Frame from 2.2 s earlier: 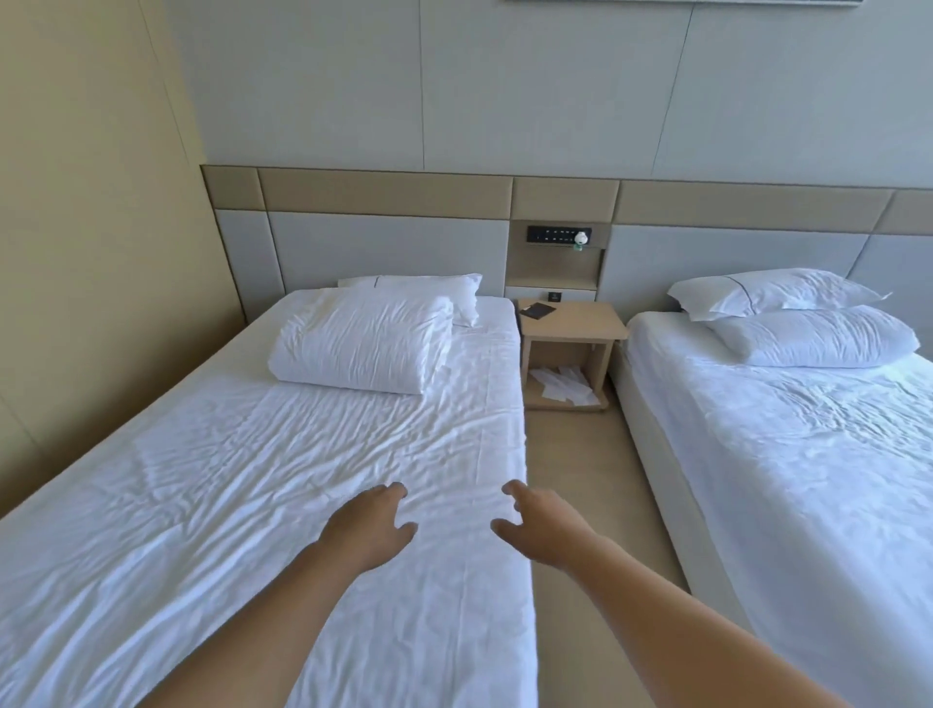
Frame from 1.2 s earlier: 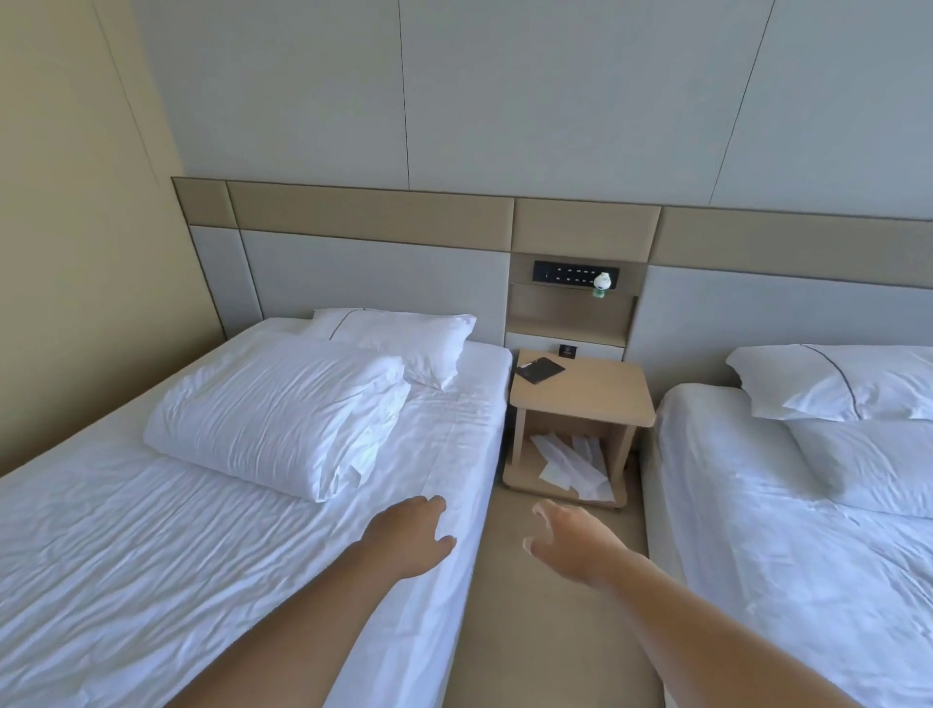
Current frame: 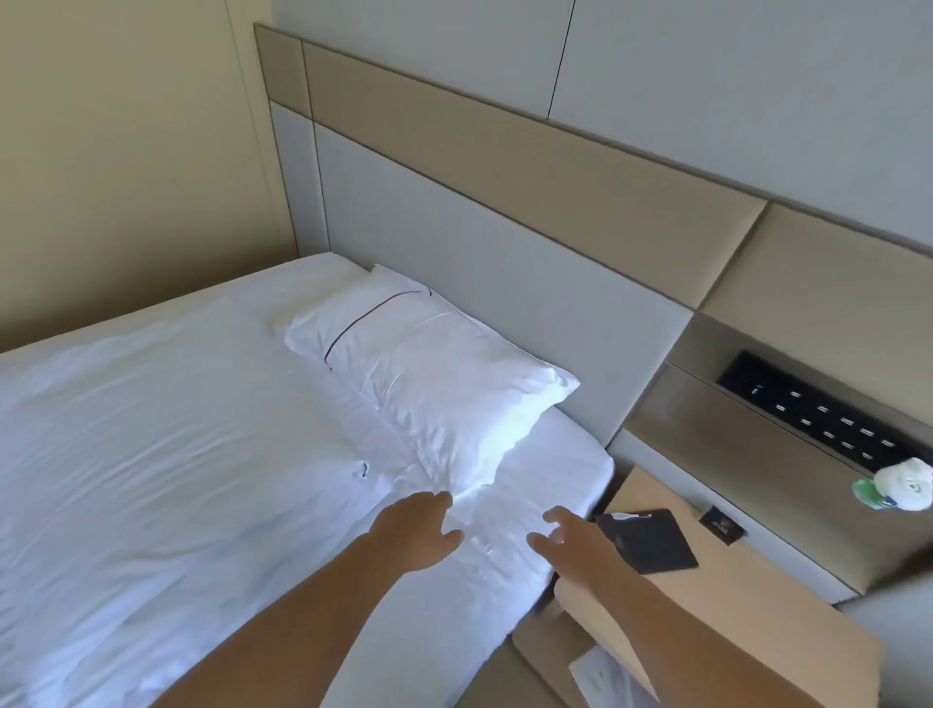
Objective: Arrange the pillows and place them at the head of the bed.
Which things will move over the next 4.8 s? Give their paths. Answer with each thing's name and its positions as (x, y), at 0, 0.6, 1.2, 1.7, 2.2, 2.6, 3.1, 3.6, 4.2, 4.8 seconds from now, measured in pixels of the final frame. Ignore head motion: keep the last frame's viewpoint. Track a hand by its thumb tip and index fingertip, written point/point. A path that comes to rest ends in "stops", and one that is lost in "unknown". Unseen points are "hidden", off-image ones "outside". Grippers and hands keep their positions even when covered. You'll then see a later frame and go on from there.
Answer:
white pillow with brown stripe: (426, 368) (426, 368) (464, 394) (567, 508) (718, 625) (720, 637) (608, 480) stops
folded white duvet: (160, 496) (160, 496) (160, 496) (160, 496) (160, 496) (160, 496) (160, 496) (160, 496) (160, 496) (194, 450)
left hand: (463, 527)/(449, 500) (463, 454)/(443, 466) (494, 431)/(479, 447) (532, 495)/(507, 527) (715, 623)/(677, 635) (744, 644)/(678, 652) (614, 513)/(571, 496) (358, 520)/(294, 498) (308, 416)/(263, 404) (292, 365)/(290, 368)
right hand: (527, 535)/(540, 520) (514, 418)/(511, 437) (517, 414)/(516, 424) (686, 549)/(678, 546) outside outside (653, 536)/(653, 503) (416, 474)/(417, 437) (347, 427)/(361, 411) (298, 421)/(353, 434)

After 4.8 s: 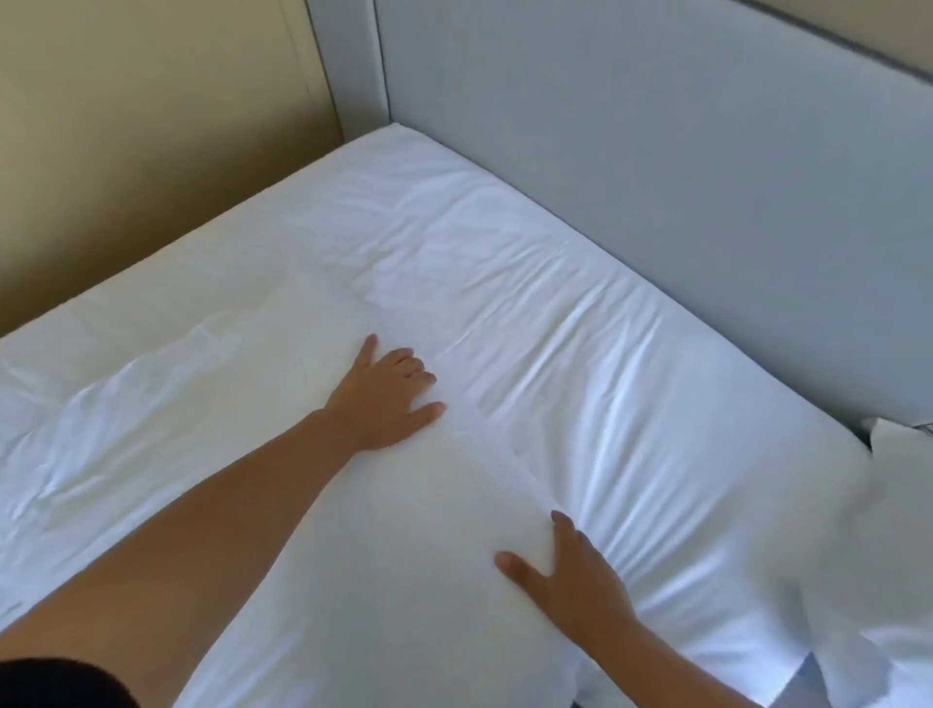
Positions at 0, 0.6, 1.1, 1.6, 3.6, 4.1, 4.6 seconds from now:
folded white duvet: (306, 526) (348, 468) (348, 481) (341, 524) (560, 300) (529, 317) (549, 310)
left hand: (439, 402)/(421, 385) (480, 318)/(431, 330) (478, 362)/(447, 370) (267, 537)/(215, 504) (427, 316)/(381, 354) (524, 320)/(447, 325) (580, 255)/(560, 215)
right hand: (498, 550)/(551, 508) (534, 485)/(596, 497) (528, 486)/(562, 457) (389, 463)/(417, 390) (663, 164)/(676, 173) (585, 270)/(603, 233) (630, 277)/(647, 244)

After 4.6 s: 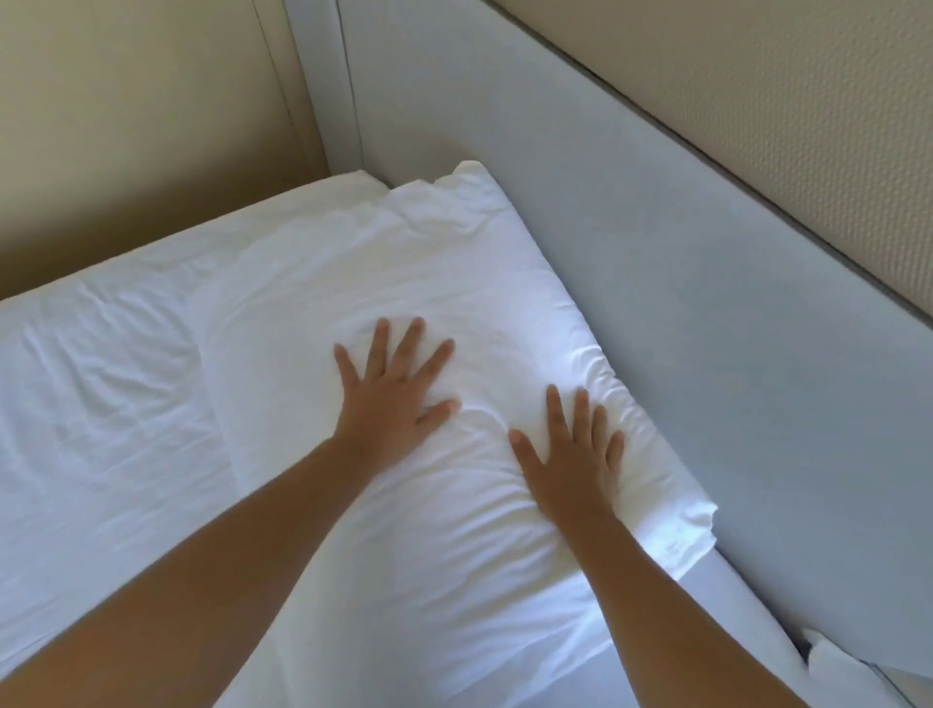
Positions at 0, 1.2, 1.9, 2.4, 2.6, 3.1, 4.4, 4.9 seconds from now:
white pillow with brown stripe: (853, 680) (853, 680) (853, 680) (853, 680) (853, 680) outside (547, 446) (421, 384)
folded white duvet: (445, 431) (420, 403) (411, 389) stops
left hand: (455, 400)/(447, 341) (472, 316)/(432, 271) outside outside outside outside unknown
right hand: (518, 432)/(556, 386) (532, 418)/(561, 391) outside outside outside outside unknown

